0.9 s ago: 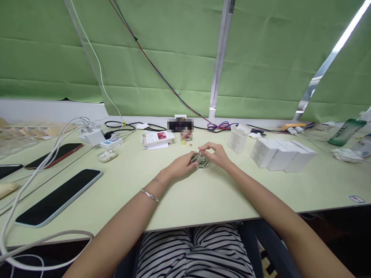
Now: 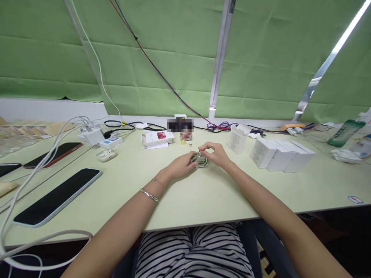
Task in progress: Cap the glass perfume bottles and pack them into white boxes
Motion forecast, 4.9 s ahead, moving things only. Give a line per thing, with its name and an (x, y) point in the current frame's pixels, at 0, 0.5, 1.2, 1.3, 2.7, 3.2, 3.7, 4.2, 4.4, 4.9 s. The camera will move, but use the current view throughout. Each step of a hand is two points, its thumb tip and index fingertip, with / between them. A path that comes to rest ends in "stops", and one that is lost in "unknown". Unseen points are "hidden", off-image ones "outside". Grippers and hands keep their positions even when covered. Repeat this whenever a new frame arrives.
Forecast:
right hand: (201, 152)/(200, 152) (201, 152)/(199, 152) (201, 152)/(199, 152) (201, 152)/(199, 152) (201, 153)/(198, 148) (201, 152)/(198, 144) (201, 152)/(200, 144) (201, 152)/(200, 143) (201, 152)/(200, 144) (201, 153)/(199, 147)

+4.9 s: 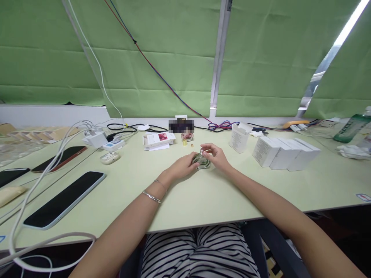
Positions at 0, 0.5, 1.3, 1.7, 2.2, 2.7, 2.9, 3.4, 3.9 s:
right hand: (203, 153)/(201, 148) (203, 152)/(201, 150) (203, 152)/(203, 150) (204, 152)/(201, 150) (210, 162)/(207, 153) (203, 151)/(204, 145) (202, 156)/(203, 144) (202, 155)/(202, 145) (205, 153)/(203, 148)

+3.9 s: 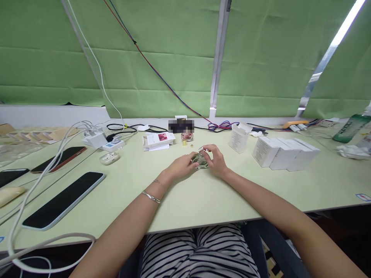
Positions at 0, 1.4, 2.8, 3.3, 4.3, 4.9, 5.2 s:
round greenish glass perfume bottle: (200, 160) (200, 159) (200, 159) (199, 159) (197, 152) stops
small clear perfume cap: (201, 150) (200, 150) (200, 149) (199, 150) (185, 153) hidden hidden
white perfume box: (239, 138) (239, 138) (239, 138) (235, 137) (200, 147) (199, 147) (197, 148)
left hand: (200, 164)/(199, 157) (198, 163)/(198, 158) (198, 163)/(197, 157) (196, 162)/(196, 157) (192, 154)/(194, 146) stops
right hand: (205, 153)/(203, 148) (202, 163)/(199, 147) (209, 144)/(207, 130) (234, 144)/(240, 137) (210, 154)/(206, 146) (210, 156)/(206, 148) (208, 157)/(204, 149)

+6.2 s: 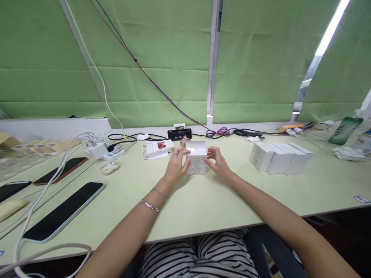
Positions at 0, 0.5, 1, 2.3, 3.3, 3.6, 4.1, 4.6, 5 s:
white perfume box: (197, 161) (196, 162) (196, 162) (196, 162) (247, 150) stops
white perfume box with pink picture: (158, 148) (158, 148) (158, 148) (158, 148) (158, 148) (158, 148) (160, 147) (167, 162) (193, 182)
left hand: (189, 158)/(190, 152) (190, 160)/(192, 152) (187, 154)/(187, 150) (188, 156)/(190, 155) (194, 175)/(197, 171) (189, 170)/(190, 167) (164, 152)/(157, 141) (173, 162)/(164, 159) (183, 185)/(194, 165)
right hand: (205, 159)/(207, 151) (204, 159)/(204, 154) (206, 155)/(202, 153) (201, 164)/(201, 155) (248, 149)/(247, 142) (215, 159)/(215, 153) (206, 167)/(204, 165) (205, 166)/(203, 164) (206, 160)/(203, 159)

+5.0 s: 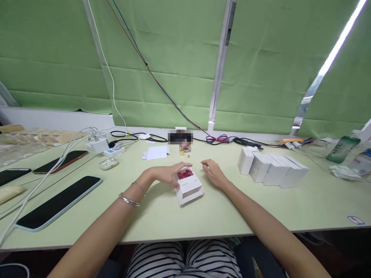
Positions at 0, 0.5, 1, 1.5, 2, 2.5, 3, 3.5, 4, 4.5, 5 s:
white perfume box with pink picture: (188, 185) (192, 173) stops
left hand: (178, 188)/(191, 170) (187, 185)/(184, 168) (186, 186)/(184, 169) (186, 185)/(183, 172) stops
right hand: (204, 166)/(200, 165) (202, 173)/(201, 164) (204, 185)/(202, 164) (206, 186)/(203, 165) (206, 179)/(207, 176) (204, 179)/(202, 169) (206, 184)/(201, 169) (203, 183)/(203, 173) stops

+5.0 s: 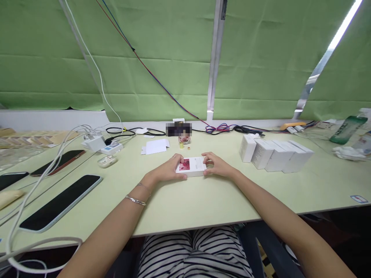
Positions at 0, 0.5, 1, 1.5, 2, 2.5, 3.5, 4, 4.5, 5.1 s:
right hand: (203, 175)/(206, 165) (205, 166)/(204, 159) (206, 165)/(204, 158) (205, 165)/(204, 159) (205, 165)/(203, 160) (206, 164)/(203, 159) (205, 168)/(201, 161) stops

